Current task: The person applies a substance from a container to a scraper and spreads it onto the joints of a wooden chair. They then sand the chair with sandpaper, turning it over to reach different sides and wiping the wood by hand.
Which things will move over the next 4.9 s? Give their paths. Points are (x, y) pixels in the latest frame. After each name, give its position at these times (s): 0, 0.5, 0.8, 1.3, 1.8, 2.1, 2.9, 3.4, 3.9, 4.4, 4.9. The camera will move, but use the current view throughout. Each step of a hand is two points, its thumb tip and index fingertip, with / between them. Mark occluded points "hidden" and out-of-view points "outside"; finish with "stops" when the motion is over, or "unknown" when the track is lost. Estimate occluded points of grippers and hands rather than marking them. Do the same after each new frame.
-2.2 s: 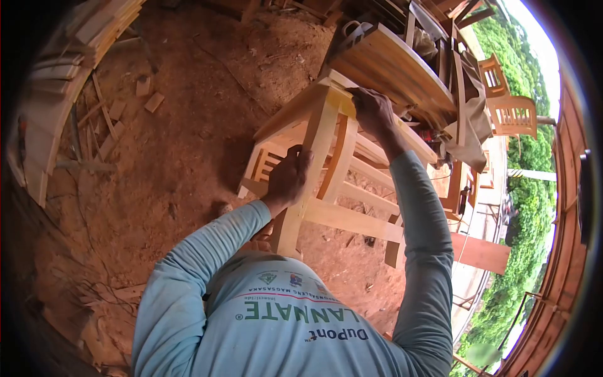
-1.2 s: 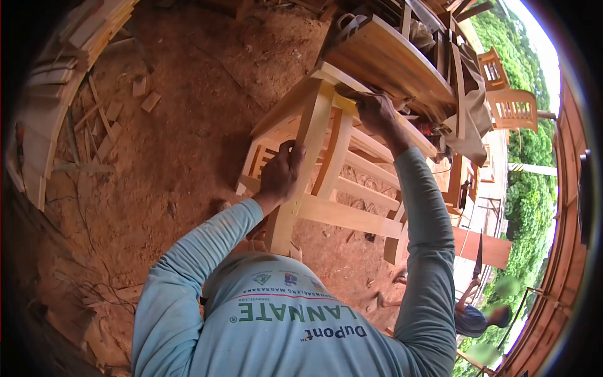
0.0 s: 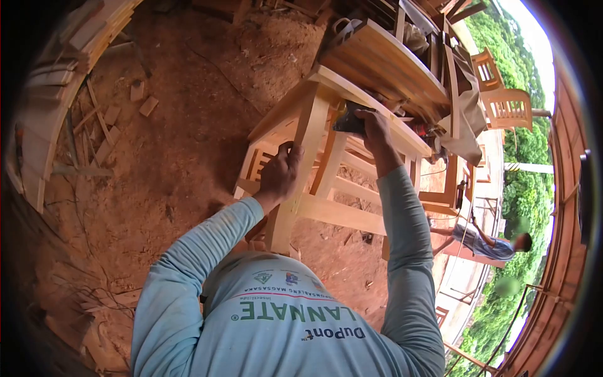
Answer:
dark flat putty scraper: (350, 119) (344, 112) (398, 123) (438, 182) (423, 157) (414, 153) (421, 171) (404, 174) (413, 163) (425, 180) (430, 166)
left hand: (300, 147)/(295, 147) (301, 148)/(295, 147) (300, 148)/(295, 147) (299, 147)/(292, 154) (299, 146)/(292, 162) (299, 147)/(298, 156) (296, 147)/(295, 154) (299, 146)/(299, 149) (297, 147)/(297, 150) (298, 146)/(298, 155) (296, 147)/(291, 154)
right hand: (355, 109)/(355, 108) (349, 104)/(349, 101) (409, 120)/(400, 106) (443, 179)/(442, 171) (428, 154)/(426, 148) (413, 154)/(411, 149) (431, 169)/(427, 167) (412, 178)/(409, 178) (420, 170)/(418, 166) (430, 187)/(433, 183) (431, 175)/(435, 171)

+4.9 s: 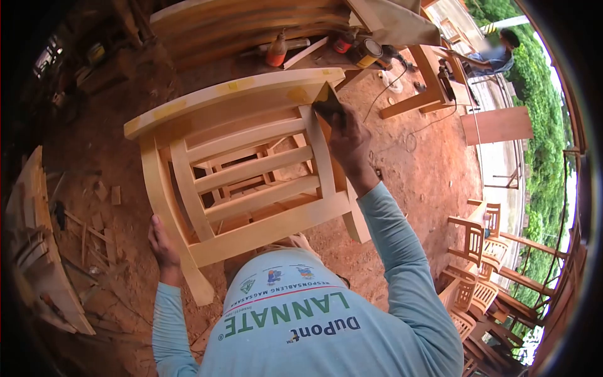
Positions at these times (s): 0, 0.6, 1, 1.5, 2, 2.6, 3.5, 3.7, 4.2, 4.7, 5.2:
dark flat putty scraper: (328, 104) (347, 112) (338, 111) (353, 110) (400, 127) (391, 148) (185, 291) (187, 286) (187, 281) (181, 281) (176, 282)
left hand: (153, 218)/(166, 215) (151, 218)/(164, 215) (152, 218)/(168, 218) (153, 217)/(168, 218) (154, 217)/(167, 215) (151, 217)/(166, 212) (168, 295)/(170, 298) (172, 308)/(174, 311) (169, 294)/(168, 292) stops
right hand: (339, 114)/(341, 105) (356, 117)/(361, 110) (346, 117)/(352, 112) (364, 116)/(364, 110) (411, 134)/(406, 117) (407, 155)/(398, 147) (203, 295)/(187, 295) (207, 294)/(190, 293) (203, 283)/(183, 285) (200, 292)/(180, 285) (194, 285)/(174, 284)

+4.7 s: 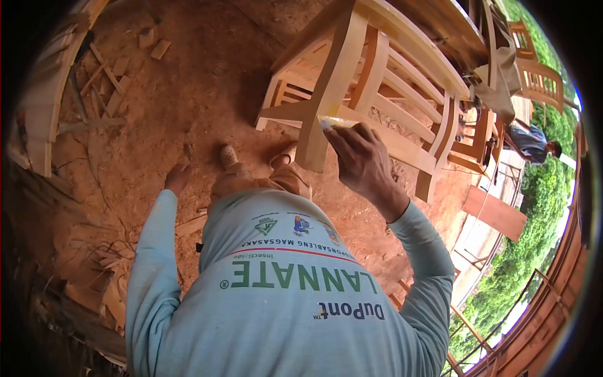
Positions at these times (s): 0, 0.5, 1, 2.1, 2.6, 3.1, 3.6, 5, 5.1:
dark flat putty scraper: (334, 125) (337, 120) (398, 153) (434, 235) (431, 221) (441, 188) (427, 181) (458, 149) (455, 158)
left hand: (191, 165)/(186, 167) (190, 162)/(184, 164) (188, 166)/(187, 167) (532, 324)/(540, 323) (522, 164)/(528, 154) (434, 128)/(424, 121) stops
right hand: (344, 148)/(331, 128) (357, 136)/(342, 119) (410, 163)/(409, 149) (438, 239)/(439, 232) (436, 226)/(435, 219) (444, 192)/(443, 185) (431, 182)/(428, 176) (453, 157)/(461, 151) (449, 163)/(458, 157)

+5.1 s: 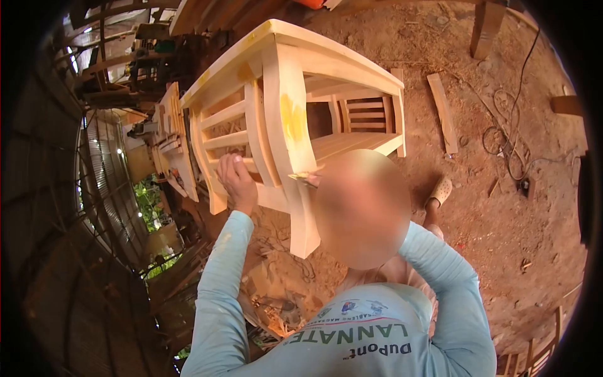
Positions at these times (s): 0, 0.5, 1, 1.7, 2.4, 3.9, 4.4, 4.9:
dark flat putty scraper: (301, 178) (300, 90) (295, 130) (320, 101) (340, 176) (326, 167) (312, 94) (381, 175)
right hand: (325, 186)/(309, 172) (322, 102)/(305, 87) (314, 147)/(292, 128) (342, 109)/(326, 95) (351, 177)/(334, 163) (349, 178)/(330, 163) (326, 100)/(310, 89) (387, 187)/(379, 172)

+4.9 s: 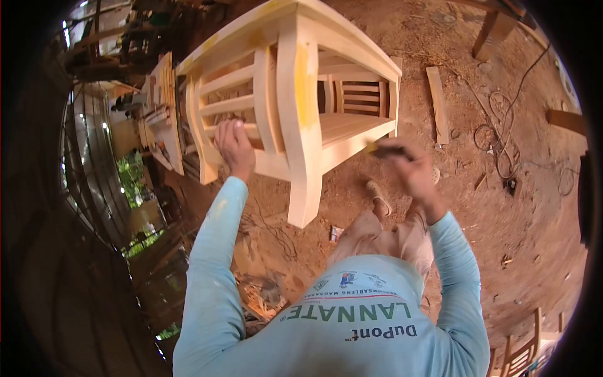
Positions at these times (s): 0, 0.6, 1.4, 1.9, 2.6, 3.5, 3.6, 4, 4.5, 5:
dark flat putty scraper: (384, 150) (460, 184) (397, 228) (382, 248) (403, 258) (463, 205) (453, 201) (404, 188) (434, 157) (442, 168)
left hand: (239, 124)/(241, 124) (251, 171)/(250, 152) (248, 191)/(222, 169) (231, 176)/(206, 159) (241, 204)/(244, 199) (257, 139)/(262, 140) (255, 138)/(261, 140) (248, 137)/(255, 141) (249, 136)/(257, 140) (251, 135)/(262, 139)
right hand: (390, 162)/(383, 146) (465, 185)/(468, 176) (399, 235)/(411, 222) (382, 257)/(396, 247) (404, 266)/(417, 260) (468, 209)/(470, 197) (460, 206)/(461, 193) (414, 187)/(409, 173) (445, 160)/(437, 147) (449, 170)/(443, 161)

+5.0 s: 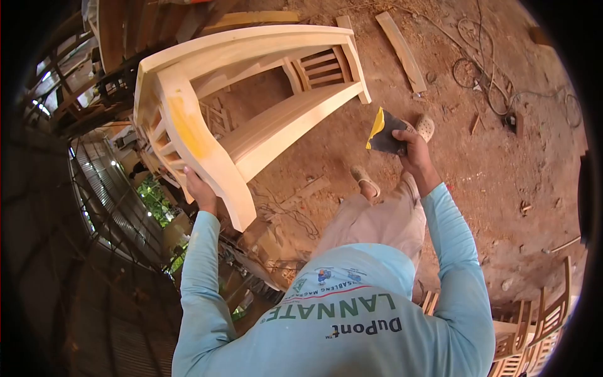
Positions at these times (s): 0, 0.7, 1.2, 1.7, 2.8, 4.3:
dark flat putty scraper: (386, 132) (322, 135) (304, 127) (322, 124) (314, 125) (347, 128)
left hand: (186, 168)/(202, 163) (189, 167)/(200, 166) (192, 169)/(199, 164) (190, 169)/(200, 163) (189, 170)/(198, 161) (202, 177)/(198, 173)
right hand: (395, 132)/(387, 123) (327, 134)/(324, 126) (304, 132)/(303, 124) (323, 127)/(322, 120) (316, 125)/(317, 119) (351, 130)/(349, 125)

